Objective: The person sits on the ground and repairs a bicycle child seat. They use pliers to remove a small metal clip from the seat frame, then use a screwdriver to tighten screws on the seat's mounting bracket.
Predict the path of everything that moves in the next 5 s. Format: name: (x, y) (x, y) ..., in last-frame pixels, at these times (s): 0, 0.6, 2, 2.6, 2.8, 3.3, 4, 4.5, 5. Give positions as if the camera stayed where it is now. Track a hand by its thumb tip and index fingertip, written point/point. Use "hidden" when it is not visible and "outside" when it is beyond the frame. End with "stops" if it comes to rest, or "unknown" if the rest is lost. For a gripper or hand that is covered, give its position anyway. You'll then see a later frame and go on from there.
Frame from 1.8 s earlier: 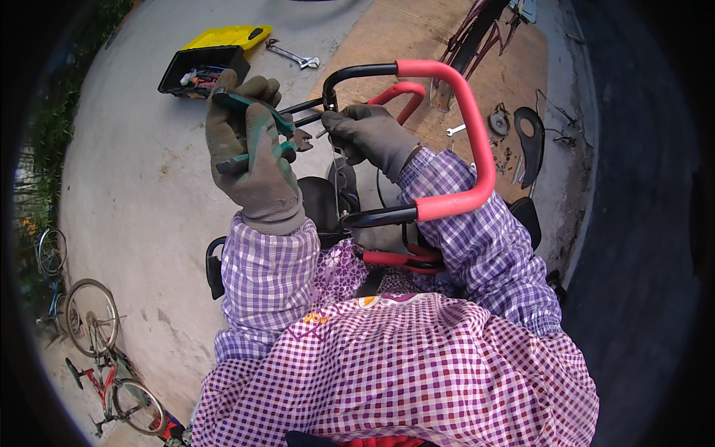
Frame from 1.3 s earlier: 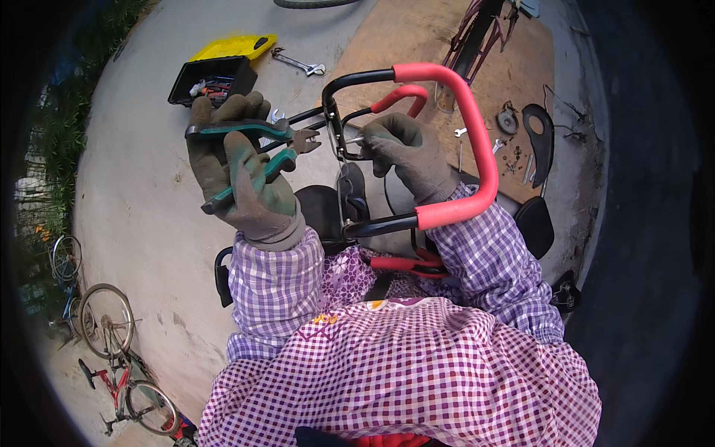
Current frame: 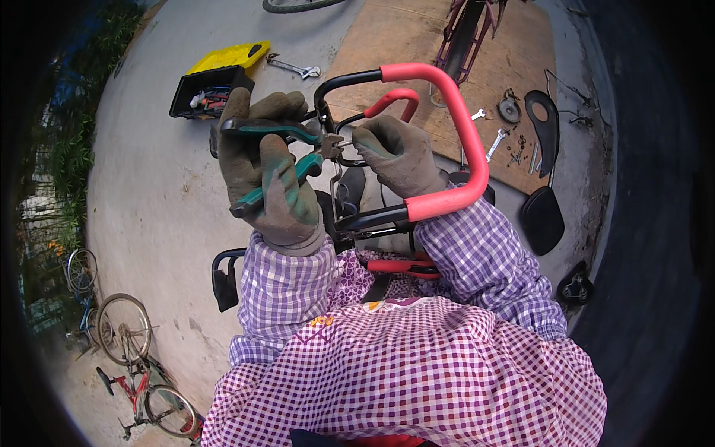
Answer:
left hand: (256, 144)/(241, 93) (265, 147)/(247, 97) (278, 147)/(258, 100) (276, 148)/(258, 101) (277, 146)/(260, 99) (280, 148)/(260, 98) stops
right hand: (356, 135)/(360, 137) (356, 138)/(361, 141) (357, 137)/(358, 143) (356, 140)/(357, 149) (356, 136)/(357, 144) (355, 143)/(357, 146) (355, 141)/(353, 145) (355, 148)/(357, 153) (356, 148)/(358, 148)

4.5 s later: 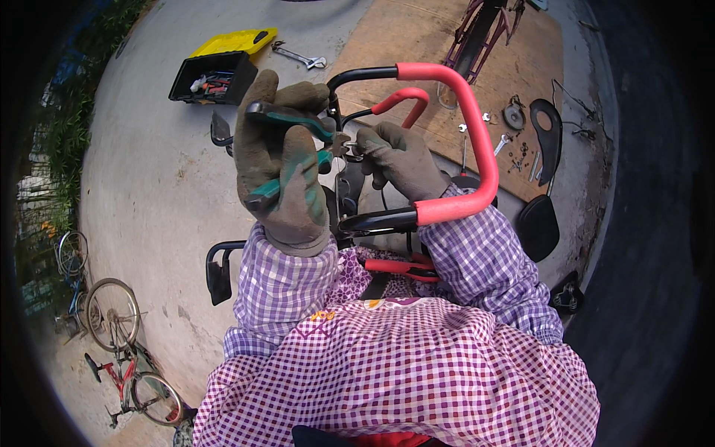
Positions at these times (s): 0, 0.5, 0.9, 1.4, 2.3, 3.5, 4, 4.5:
black child bicycle seat with red padded rails: (352, 205) (352, 205) (352, 205) (352, 205) (352, 205) (352, 205) (353, 194) (356, 188)
green-handled pliers: (304, 142) (304, 141) (308, 140) (308, 139) (326, 156) (311, 143) (287, 132) (252, 149)
small metal bolt: (351, 144) (353, 143) (354, 144) (377, 134) hidden hidden hidden hidden
left hand: (285, 134)/(269, 81) (285, 132)/(269, 81) (296, 133)/(263, 78) (270, 130)/(234, 80) (276, 107)/(280, 82) (311, 106)/(297, 95) (278, 97)/(261, 87) (225, 119)/(213, 115)
right hand: (359, 141)/(360, 146) (360, 142)/(362, 142) (364, 132)/(363, 147) (389, 120)/(381, 137) (509, 176)/(505, 181) (442, 187)/(447, 172) (429, 218)/(437, 199) (438, 213)/(440, 198)

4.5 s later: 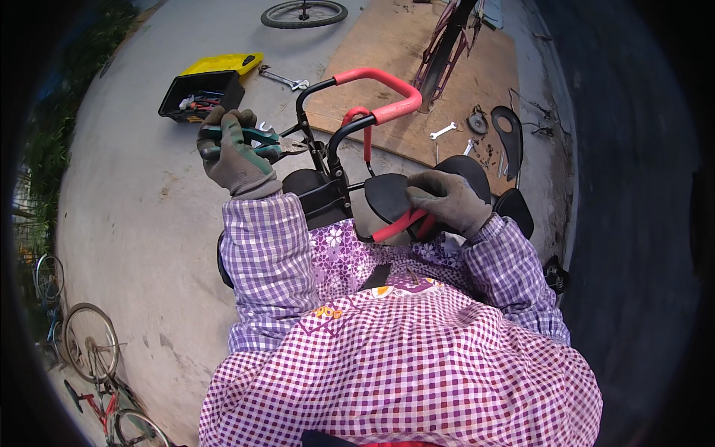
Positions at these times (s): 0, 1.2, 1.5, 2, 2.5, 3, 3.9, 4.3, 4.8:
black child bicycle seat with red padded rails: (338, 179) (334, 189) (329, 189) (326, 191) (321, 193) (320, 189) (331, 182) stops
green-handled pliers: (251, 141) (257, 152) (256, 154) (254, 156) (260, 156) (257, 146) (404, 213) (398, 195) (447, 170)
left hand: (232, 112)/(221, 110) (218, 117)/(231, 114) (217, 116)/(230, 116) (218, 115)/(231, 119) (222, 116)/(236, 122) (204, 122)/(218, 116) (426, 261)/(430, 226) (423, 269)/(431, 239) (313, 142)/(302, 117)
right hand: (412, 194)/(412, 185) (424, 106)/(386, 116) (406, 104)/(371, 125) (404, 102)/(368, 123) (403, 107)/(372, 124) (399, 109)/(368, 124) (422, 186)/(377, 210) (409, 199)/(390, 203) (439, 187)/(423, 174)

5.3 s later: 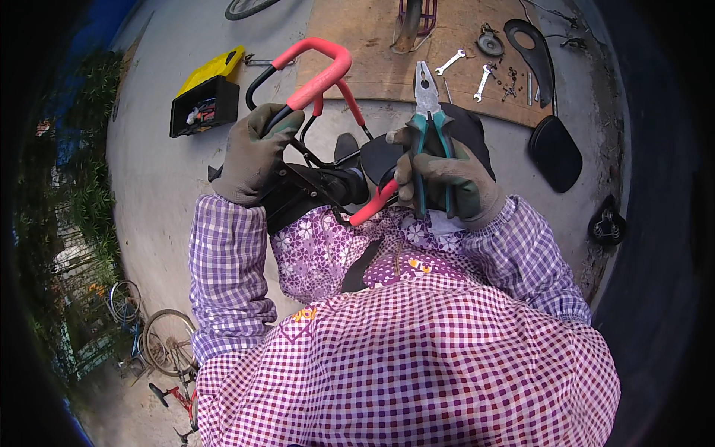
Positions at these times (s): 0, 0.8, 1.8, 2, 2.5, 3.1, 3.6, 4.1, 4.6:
black child bicycle seat with red padded rails: (307, 173) (287, 164) (304, 175) (306, 174) (301, 168) (306, 175) (308, 183) (299, 172) (292, 172)
green-handled pliers: (430, 132) (483, 119) (425, 134) (413, 143) (386, 170) (439, 143) (430, 143) (442, 143) (446, 141)
left hand: (296, 122)/(293, 114) (169, 181)/(187, 165) (184, 183)/(210, 160) (186, 187)/(221, 192) (193, 179)/(228, 184) (219, 191)/(227, 197) (216, 193)/(228, 185) (199, 174)/(213, 145) (209, 152)/(236, 87)
right hand: (425, 163)/(401, 142) (469, 145)/(453, 132) (407, 168)/(402, 139) (395, 177)/(389, 148) (377, 203)/(374, 175) (428, 152)/(426, 149) (421, 156)/(421, 155) (433, 157)/(430, 151) (439, 151)/(433, 144)

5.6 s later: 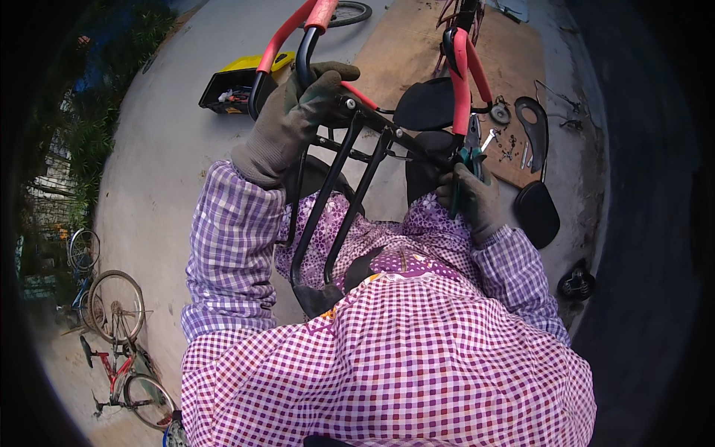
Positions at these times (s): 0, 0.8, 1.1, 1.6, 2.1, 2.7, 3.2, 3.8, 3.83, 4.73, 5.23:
black child bicycle seat with red padded rails: (378, 125) (364, 125) (368, 115) (365, 114) (341, 118) (347, 149) (325, 153) (275, 142) (274, 141) (347, 116) (340, 163)
green-handled pliers: (469, 162) (466, 166) (466, 166) (479, 141) (448, 202) (533, 92) (526, 67) (506, 100) (507, 100) (366, 150) (415, 138)
left hand: (338, 74)/(355, 75) (333, 103)/(346, 104) (346, 124)/(346, 113) (346, 115)/(341, 106) (300, 120)/(303, 113) (272, 129)/(290, 134) (267, 154)/(272, 141) (196, 85)/(223, 80) (197, 75)/(223, 71) (256, 70)/(292, 63) (244, 185)/(269, 173)
right hand: (460, 167)/(458, 164) (458, 182)/(456, 174) (457, 182)/(457, 173) (460, 160)/(462, 143) (443, 222)/(435, 201) (527, 97)/(517, 88) (519, 75)/(506, 62) (505, 152)/(459, 108) (508, 159)/(456, 111) (385, 209)/(328, 194) (403, 133)/(390, 140)

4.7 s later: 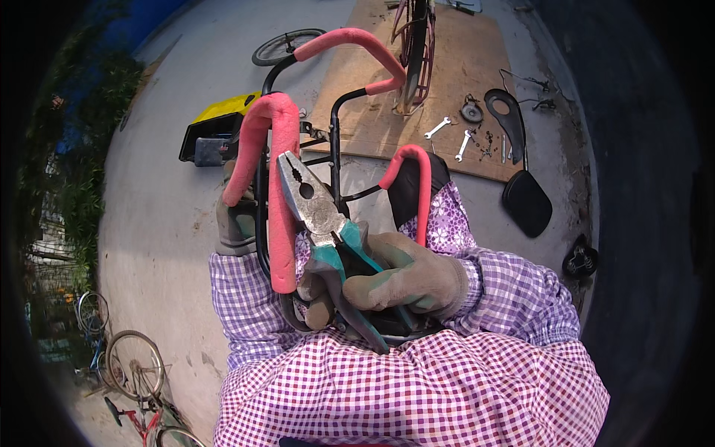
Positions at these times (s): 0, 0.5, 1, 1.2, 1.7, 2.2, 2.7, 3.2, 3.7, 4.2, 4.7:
black child bicycle seat with red padded rails: (318, 196) (329, 216) (327, 216) (327, 211) (315, 197) (314, 205) (283, 206) (282, 207) (300, 214) (308, 225) (306, 231)
green-handled pliers: (333, 244) (385, 197) (393, 192) (389, 203) (382, 200) (376, 203) (364, 202) (352, 193) (380, 187) stops
left hand: (232, 155)/(264, 137) (246, 251)/(267, 237) (305, 222)/(290, 206) (296, 191)/(306, 193) (269, 168)/(286, 158) (339, 175)/(324, 154) (345, 163)/(325, 151) (340, 155)/(323, 154) (344, 164)/(325, 147) (360, 243)/(362, 226) (349, 254)/(330, 264)
right hand: (352, 297)/(311, 280) (373, 197)/(364, 202) (380, 211)/(381, 207) (379, 217)/(379, 211) (369, 231)/(370, 212) (362, 236)/(366, 215) (353, 241)/(359, 209) (348, 238)/(355, 196) (362, 220)/(368, 203) (371, 225)/(376, 206) (370, 226)/(375, 210)

